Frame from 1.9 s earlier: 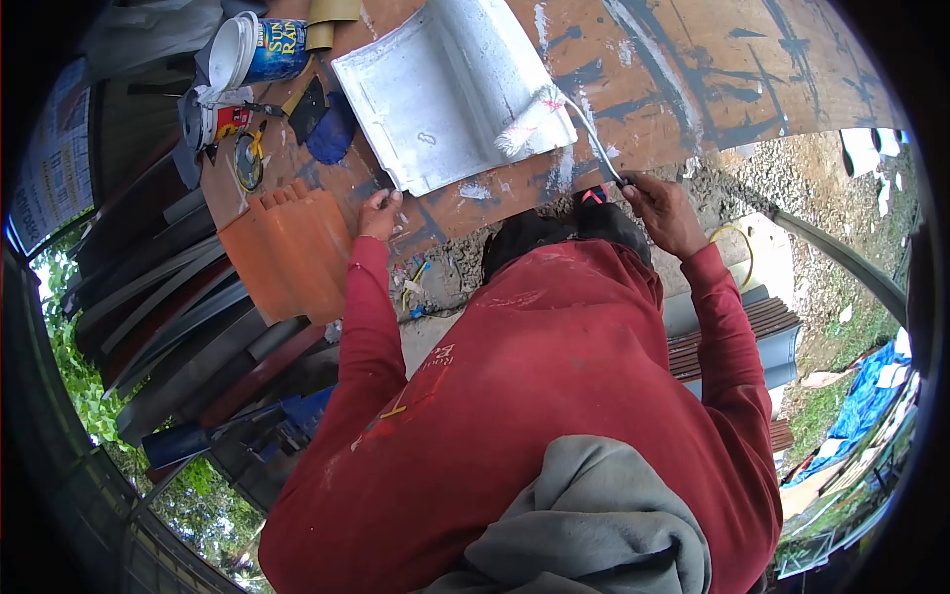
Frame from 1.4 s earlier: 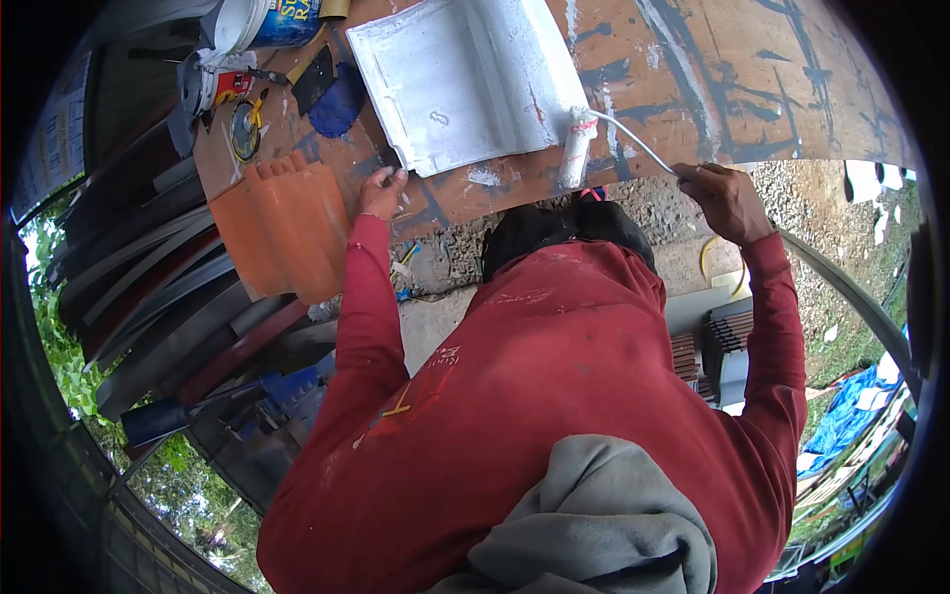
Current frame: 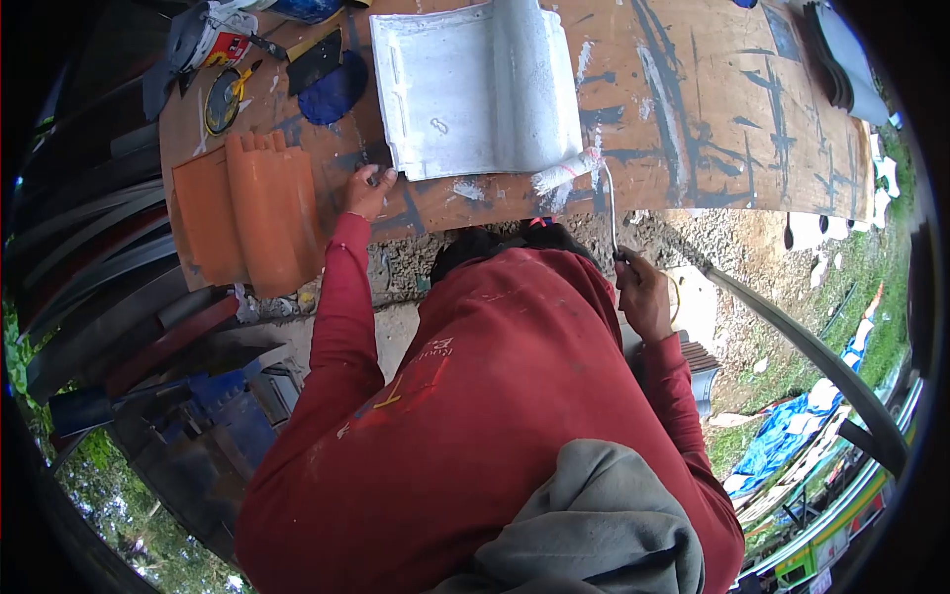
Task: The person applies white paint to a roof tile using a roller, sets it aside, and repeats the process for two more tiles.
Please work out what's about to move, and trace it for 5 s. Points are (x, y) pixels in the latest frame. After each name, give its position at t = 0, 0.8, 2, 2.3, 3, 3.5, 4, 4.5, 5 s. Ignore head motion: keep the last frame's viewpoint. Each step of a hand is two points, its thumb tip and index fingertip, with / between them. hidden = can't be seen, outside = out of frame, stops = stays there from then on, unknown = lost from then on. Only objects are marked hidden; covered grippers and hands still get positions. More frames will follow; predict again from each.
small paint roller: (564, 172) (558, 147) (468, 40) (471, 26) (477, 19) (428, 23) (419, 25) (359, 13) (391, 119)
left hand: (394, 167)/(376, 167) (396, 164)/(378, 164) (392, 167)/(369, 150) (396, 169)/(373, 151) (390, 166)/(366, 147) (391, 168)/(364, 140) (393, 168)/(368, 142) (392, 172)/(371, 161) (392, 207)/(379, 173)
right hand: (620, 263)/(619, 249) (603, 239)/(597, 230) outside outside outside outside outside (429, 53)/(430, 50) (449, 205)/(451, 186)

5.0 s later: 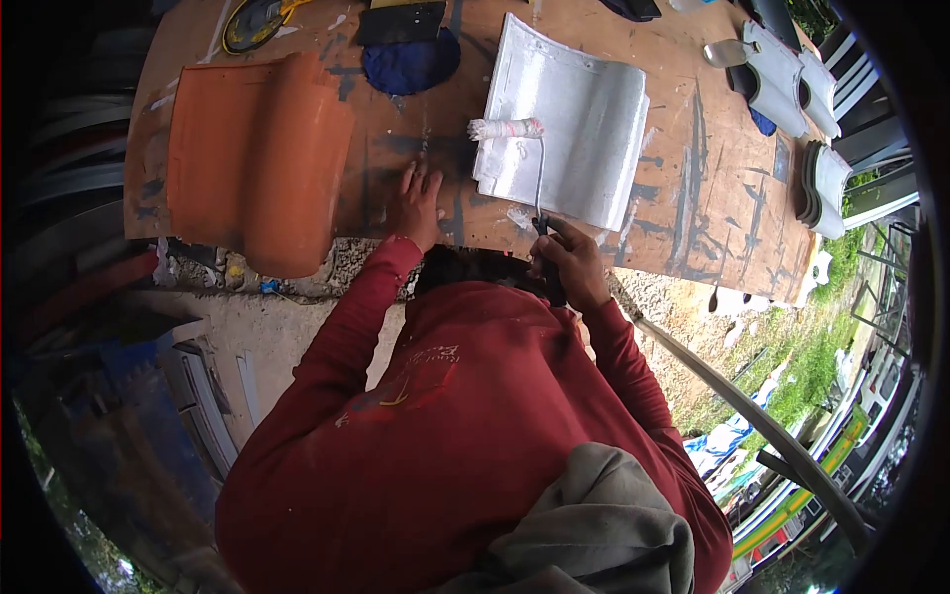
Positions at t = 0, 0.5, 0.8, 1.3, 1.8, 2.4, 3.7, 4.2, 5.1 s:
small paint roller: (506, 129) (502, 173) (508, 190) (594, 212) (616, 183) (615, 126) (583, 196) (551, 197) (633, 219)
left hand: (440, 209)/(440, 171) (440, 208)/(441, 168) (440, 207)/(441, 169) (441, 206)/(440, 168) (438, 206)/(439, 167) (441, 217)/(440, 183) (440, 221)/(439, 190) (440, 221)/(439, 190) (464, 193)/(465, 192)
right hand: (543, 237)/(537, 217) (550, 272)/(545, 252) (595, 248)/(587, 238) (681, 221)/(678, 213) (634, 272)/(625, 262) (636, 229)/(624, 213) (673, 214)/(667, 210) (641, 198)/(635, 195) (638, 310)/(627, 298)

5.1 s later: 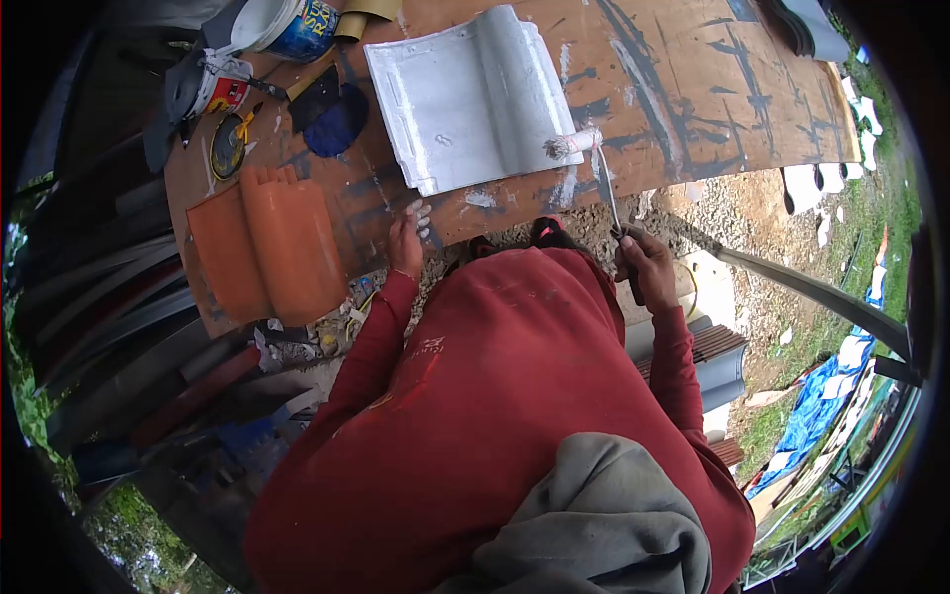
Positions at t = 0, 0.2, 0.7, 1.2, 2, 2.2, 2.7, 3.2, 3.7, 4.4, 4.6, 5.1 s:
small paint roller: (572, 143) (567, 162) (530, 175) (374, 85) (407, 84) (473, 92) (567, 76) (604, 115) (588, 122) (528, 105) (543, 130) (526, 89)
white-painted roof tile: (469, 101) (469, 101) (476, 95) (476, 67) (479, 56) (478, 55) (476, 57) (480, 57) (473, 62) (475, 67) (473, 78) (474, 101)
left hand: (406, 203)/(421, 201) (390, 184)/(412, 190) (326, 170)/(378, 149) (307, 154)/(364, 107) (315, 127)/(365, 84) (322, 125)/(363, 87) (305, 119)/(362, 81) (301, 120)/(363, 80) (298, 133)/(353, 88) (302, 135)/(357, 95) (312, 163)/(363, 123) (385, 201)/(420, 184)
right hand: (627, 234)/(616, 227) (632, 248)/(617, 240) (632, 251)/(624, 235) (532, 157)/(522, 137) (576, 119)/(565, 103) (630, 120)/(617, 109) (681, 159)/(671, 139) (666, 200)/(657, 190) (660, 187)/(653, 172) (639, 167)/(630, 148) (644, 188)/(637, 169) (627, 162)/(618, 146)

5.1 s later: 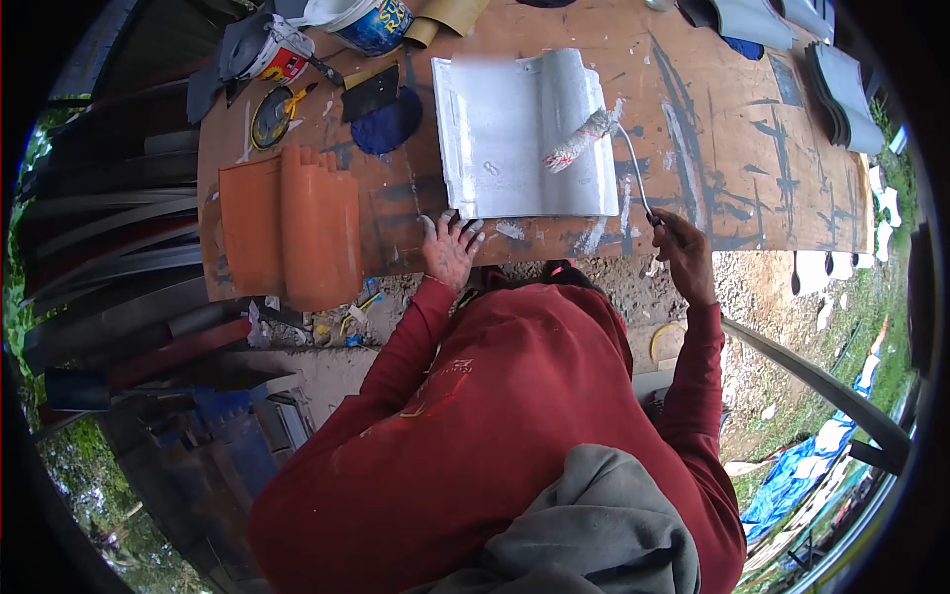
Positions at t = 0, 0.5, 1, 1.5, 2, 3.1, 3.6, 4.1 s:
small paint roller: (582, 138) (502, 51) outside outside stops
left hand: (422, 212)/(457, 203) (383, 241)/(386, 237) (393, 227)/(383, 222) stops
right hand: (657, 225)/(652, 209) (564, 148)/(558, 132) outside (469, 22)/(466, 3) unknown

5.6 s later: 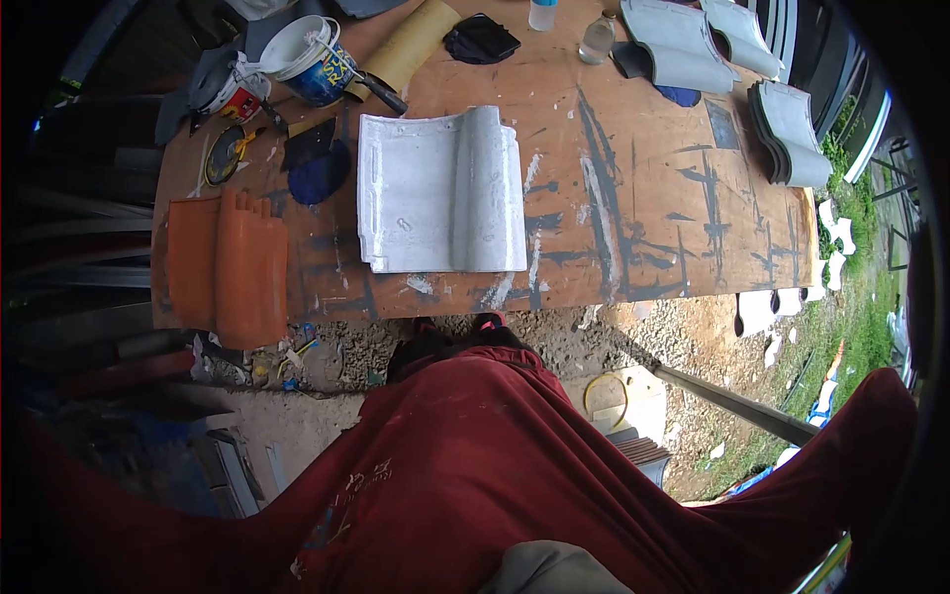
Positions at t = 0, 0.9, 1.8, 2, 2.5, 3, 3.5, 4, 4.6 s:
white-painted roof tile: (441, 193) (441, 193) (492, 167) (555, 178) (704, 228) (724, 217) (729, 207) stops
terracotta roof tile: (227, 267) (227, 267) (227, 267) (227, 267) (227, 267) (227, 267) (227, 267) (225, 264) (216, 244)

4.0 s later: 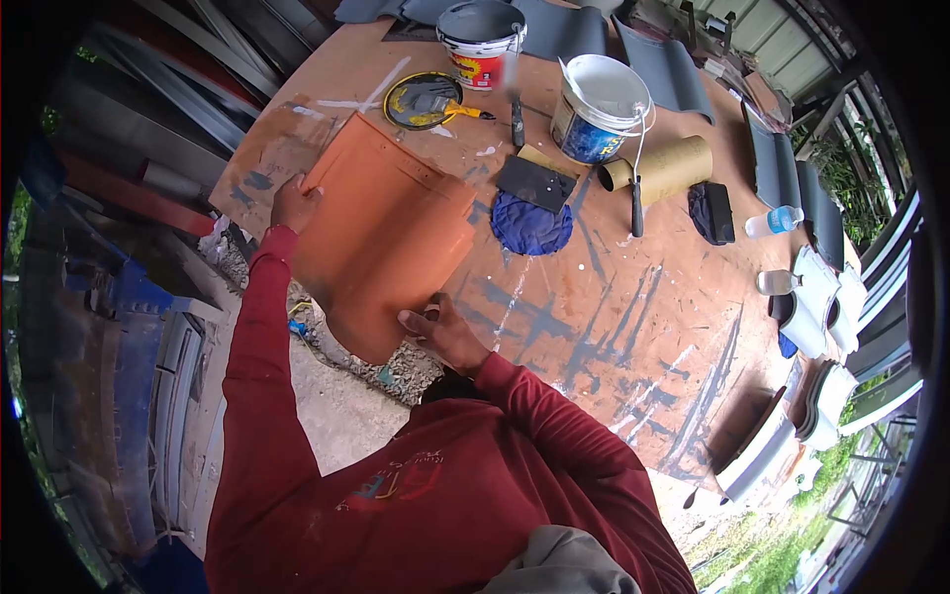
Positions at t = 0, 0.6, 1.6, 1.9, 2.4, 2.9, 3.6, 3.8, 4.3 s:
small paint roller: (640, 113) (640, 113) (640, 113) (623, 90) (592, 86) (610, 70) (630, 93) (619, 84) (614, 68)
terracotta roof tile: (380, 238) (418, 237) (592, 313) stops
left hand: (320, 187)/(306, 173) (326, 174)/(306, 170) (504, 271)/(498, 263) (507, 280)/(500, 269) (502, 289)/(501, 275) (498, 286)/(502, 272) (508, 275)/(503, 262) stops
right hand: (406, 310)/(420, 295) (478, 299)/(481, 291) (647, 220)/(664, 203) (666, 168)/(667, 158) (650, 63)/(647, 59) (667, 33)/(667, 30) (695, 169)/(695, 155) (682, 157)/(683, 144) (670, 139)/(671, 131)

